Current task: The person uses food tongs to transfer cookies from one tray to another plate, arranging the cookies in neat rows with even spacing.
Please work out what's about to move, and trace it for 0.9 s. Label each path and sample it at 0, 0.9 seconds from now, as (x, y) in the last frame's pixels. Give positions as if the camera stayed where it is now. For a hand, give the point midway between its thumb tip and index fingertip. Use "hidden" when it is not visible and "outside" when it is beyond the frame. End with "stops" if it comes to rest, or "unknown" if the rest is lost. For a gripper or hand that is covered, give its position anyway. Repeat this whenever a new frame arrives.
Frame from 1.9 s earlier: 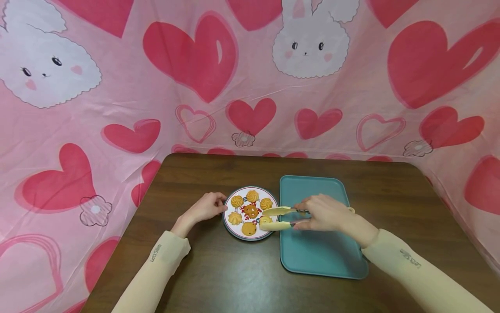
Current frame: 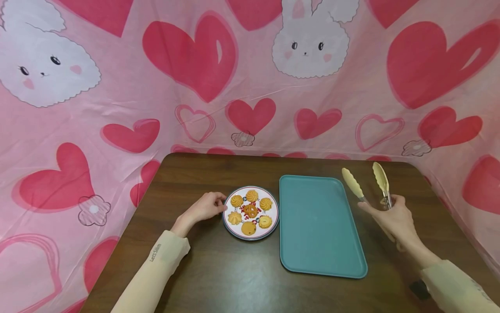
right hand: (381, 201) (385, 212)

